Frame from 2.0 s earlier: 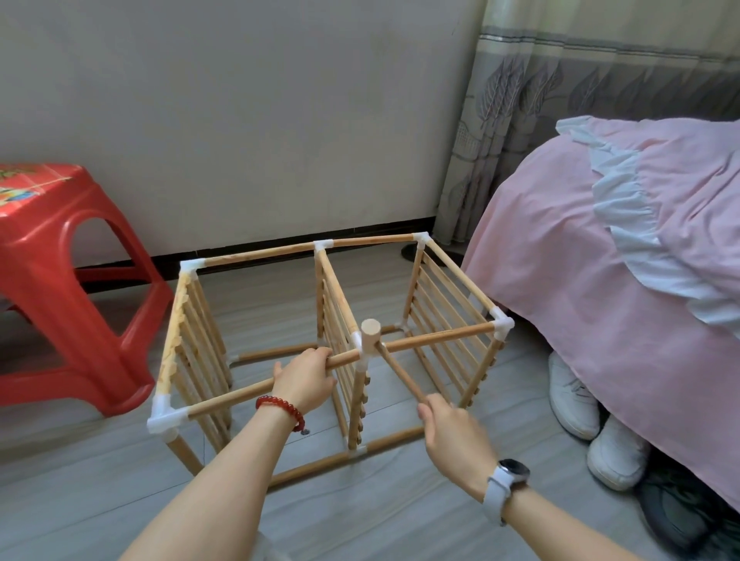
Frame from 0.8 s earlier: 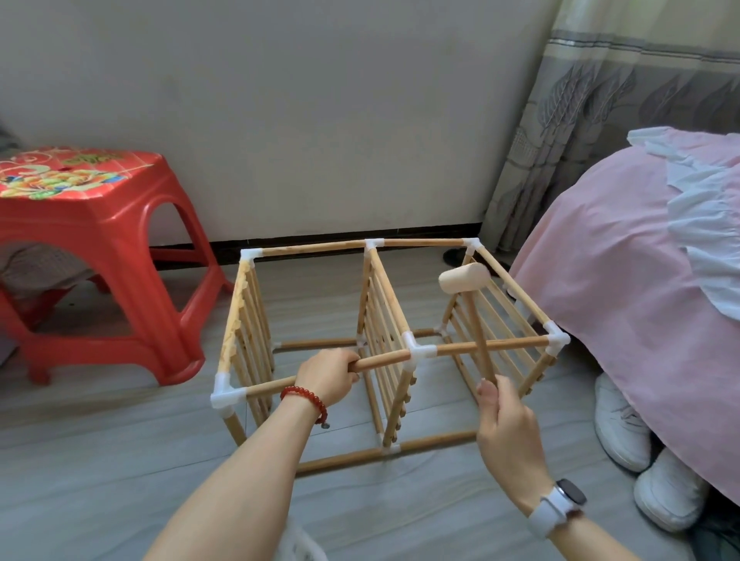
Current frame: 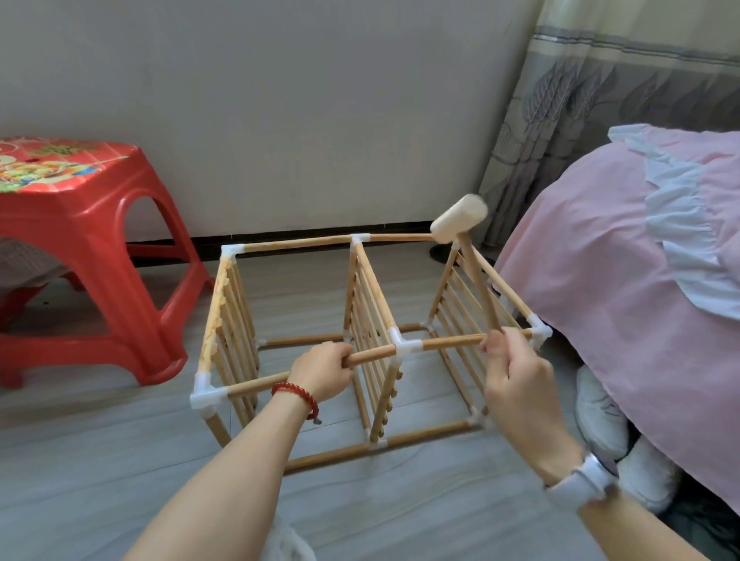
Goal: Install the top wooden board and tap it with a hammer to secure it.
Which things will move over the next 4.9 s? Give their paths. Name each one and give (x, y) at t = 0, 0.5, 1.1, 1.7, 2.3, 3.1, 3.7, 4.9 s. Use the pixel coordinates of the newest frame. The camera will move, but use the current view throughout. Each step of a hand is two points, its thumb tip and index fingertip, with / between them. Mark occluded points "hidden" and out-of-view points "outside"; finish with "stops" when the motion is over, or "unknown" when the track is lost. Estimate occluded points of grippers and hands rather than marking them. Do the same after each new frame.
three-tier slatted wooden rack: (371, 333) (372, 338) (376, 336) (374, 349) (367, 353) (392, 355) (401, 312) (393, 334)
small wooden mallet: (472, 257) (450, 298) (403, 289) (407, 297) (389, 310) (406, 316) (420, 279) (376, 337)
left hand: (353, 369)/(354, 360) (358, 360)/(363, 363) (361, 361)/(361, 364) (365, 381)/(364, 380) (227, 395)/(190, 379) (276, 330)/(272, 303) (282, 298)/(280, 297) (343, 350)/(333, 340)
right hand: (493, 336)/(485, 364) (463, 366)/(459, 391) (424, 326)/(413, 342) (421, 344)/(412, 360) (413, 345)/(408, 360) (423, 358)/(429, 364) (451, 298)/(448, 304) (393, 369)/(394, 380)

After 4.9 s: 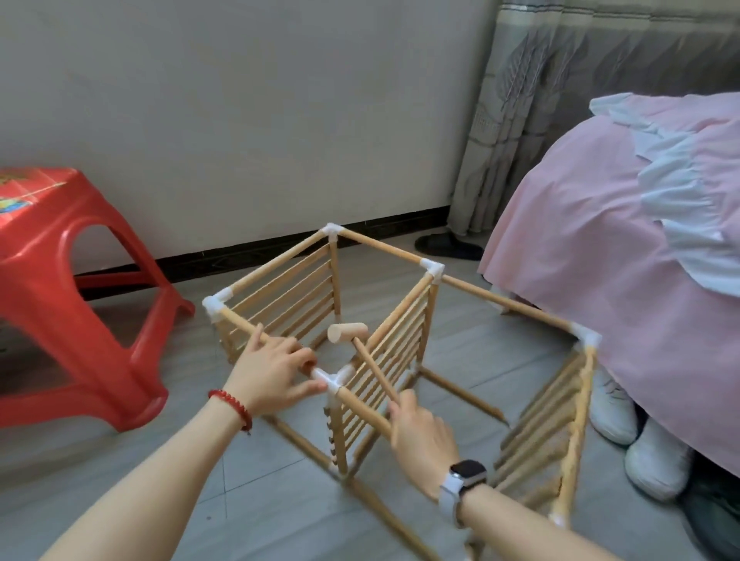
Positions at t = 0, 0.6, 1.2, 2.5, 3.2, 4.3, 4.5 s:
three-tier slatted wooden rack: (387, 353) (406, 383) (397, 393) (395, 392) (399, 394) (399, 401) (404, 400)
small wooden mallet: (368, 359) (469, 377) (465, 419) (602, 275) (516, 385) (612, 335) (529, 381)
left hand: (332, 382)/(321, 363) (383, 408)/(377, 412) (379, 414)/(365, 430) (380, 413)/(367, 430) (381, 420)/(372, 426) (385, 428)/(372, 395) (390, 434)/(379, 403)
right hand: (390, 395)/(393, 406) (478, 415)/(476, 413) (496, 457)/(489, 452) (611, 356)/(581, 383) (539, 434)/(533, 470) (556, 425)/(532, 436) (536, 436)/(528, 477)

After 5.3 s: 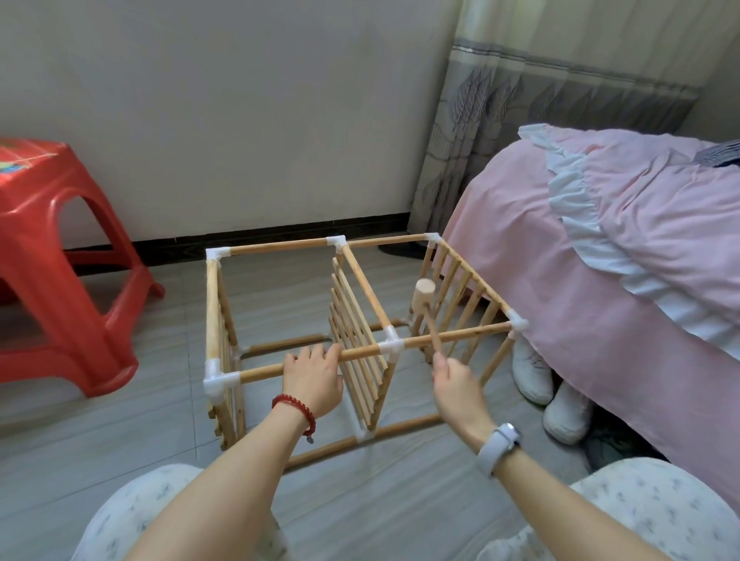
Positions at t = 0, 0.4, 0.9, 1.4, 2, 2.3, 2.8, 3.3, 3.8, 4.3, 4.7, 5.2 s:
three-tier slatted wooden rack: (360, 341) (359, 343) (358, 336) (358, 336) (353, 315) (352, 319) (351, 314) (350, 316) (352, 320) (349, 319) (350, 322) (347, 308)
small wooden mallet: (430, 320) (410, 357) (347, 301) (366, 238) (353, 205) (357, 232) (366, 152) (383, 147) (347, 223) (365, 132) (365, 197) (339, 202)
left hand: (342, 361)/(340, 336) (341, 340)/(339, 323) (313, 260)/(331, 257) (325, 211)/(317, 194) (303, 248)/(307, 226) (302, 253)/(307, 231) (301, 247)/(308, 227) (299, 249)/(306, 228) (300, 250)/(308, 230) (298, 249)/(306, 228) (305, 243)/(309, 239) (337, 233)/(340, 240)
right hand: (434, 348)/(430, 378) (416, 388)/(414, 418) (374, 317)/(378, 328) (388, 261)/(388, 274) (368, 223)/(367, 223) (370, 240)/(371, 243) (384, 177)/(383, 178) (376, 191)/(375, 195) (363, 234)/(362, 242) (381, 161)/(376, 170) (374, 222)/(369, 231) (352, 220)/(355, 227)

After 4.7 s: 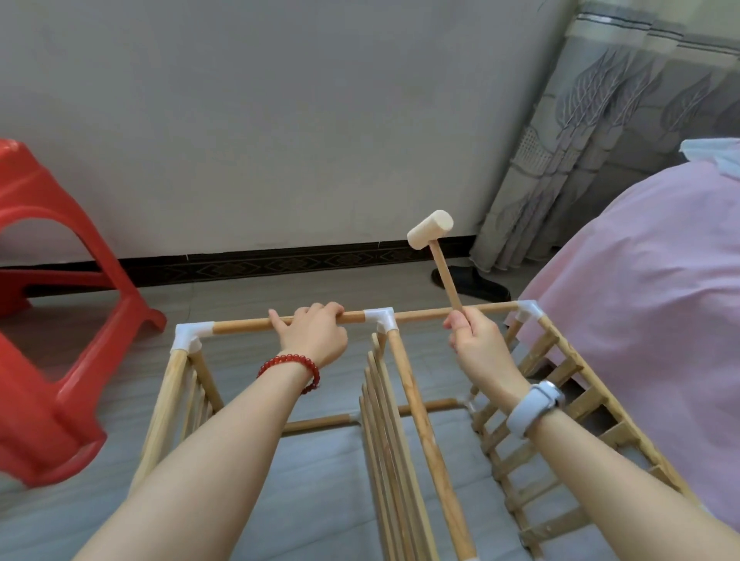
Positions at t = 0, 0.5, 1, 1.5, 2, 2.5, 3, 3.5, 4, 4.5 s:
three-tier slatted wooden rack: (393, 457) (390, 424) (395, 424) (394, 424) (394, 432) (403, 441) (397, 440) (367, 369) (387, 420) (390, 440)
small wooden mallet: (441, 261) (395, 249) (408, 243) (450, 230) (533, 278) (502, 264) (384, 260) (413, 172) (466, 297) (455, 384)
left hand: (336, 317)/(344, 306) (386, 301)/(390, 310) (387, 299)/(391, 306) (394, 302)/(399, 316) (399, 299)/(397, 309) (363, 292)/(379, 285) (328, 310)/(319, 315) (303, 261)/(294, 257) (340, 419)/(328, 405) (367, 531)/(351, 510)
right hand: (452, 306)/(442, 321) (411, 279)/(415, 289) (414, 276)/(411, 286) (449, 264)/(437, 276) (539, 307)/(543, 318) (511, 301)/(505, 309) (395, 288)/(396, 297) (412, 217)/(395, 236) (472, 365)/(448, 386) (482, 448)/(477, 470)

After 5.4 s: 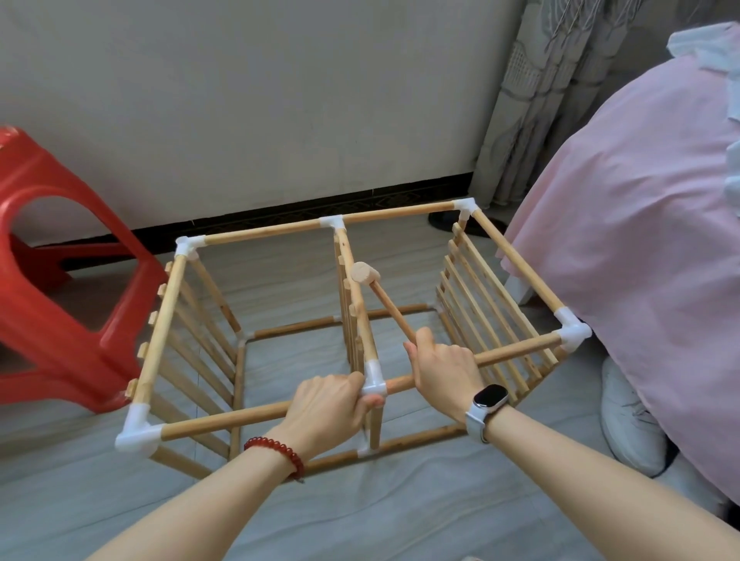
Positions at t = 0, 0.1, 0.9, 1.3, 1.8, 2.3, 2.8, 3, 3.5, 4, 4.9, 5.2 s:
three-tier slatted wooden rack: (360, 335) (360, 334) (357, 336) (354, 317) (351, 361) (337, 378) (324, 380) (325, 377) (324, 372) (321, 376) (317, 384) (317, 387)
small wooden mallet: (384, 297) (389, 288) (390, 185) (414, 118) (429, 215) (394, 326) (371, 312) (348, 430) (378, 299) (359, 428) (380, 358) (412, 344)
left hand: (383, 387)/(357, 394) (389, 392)/(354, 402) (351, 252)/(347, 247) (364, 231)/(355, 234) (377, 353)/(372, 344) (342, 427)/(339, 443) (277, 386)/(289, 383) (279, 386)/(289, 383) (281, 383)/(290, 384) (281, 386)/(289, 385) (278, 393)/(288, 393) (275, 394)/(284, 386)
right hand: (403, 338)/(414, 345) (404, 327)/(415, 338) (395, 211)/(385, 222) (417, 168)/(404, 185) (441, 271)/(435, 288) (419, 376)/(417, 393) (394, 428)/(388, 431) (369, 482)/(379, 492) (394, 398)/(382, 427) (378, 484)/(383, 518) (366, 453)/(358, 489) (368, 452)/(369, 471)

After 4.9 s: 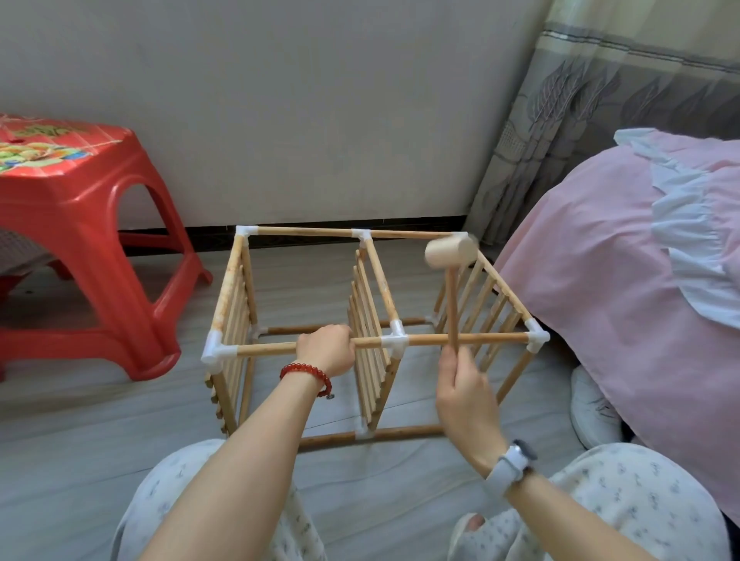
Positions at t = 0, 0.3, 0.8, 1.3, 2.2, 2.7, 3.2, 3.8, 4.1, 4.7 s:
three-tier slatted wooden rack: (373, 337) (373, 340) (377, 340) (368, 311) (370, 315) (370, 315) (370, 315) (372, 334) (360, 331) (334, 252)
small wooden mallet: (452, 288) (480, 271) (411, 205) (401, 157) (396, 133) (360, 206) (384, 212) (369, 256) (365, 250) (384, 220)
left hand: (350, 336)/(352, 341) (347, 337)/(348, 337) (351, 280)/(347, 274) (326, 249)/(323, 222) (327, 224)/(327, 216) (347, 167)/(362, 190) (378, 181)/(390, 186) (230, 305)/(223, 313) (229, 261)/(220, 271) (306, 88)/(294, 81)
right hand: (439, 350)/(432, 373) (449, 335)/(444, 355) (428, 227)/(425, 247) (411, 183)/(406, 204) (401, 174)/(396, 194) (382, 221)/(381, 232) (403, 232)/(404, 241) (376, 278)/(384, 283) (375, 273)/(378, 281) (389, 245)/(394, 251)

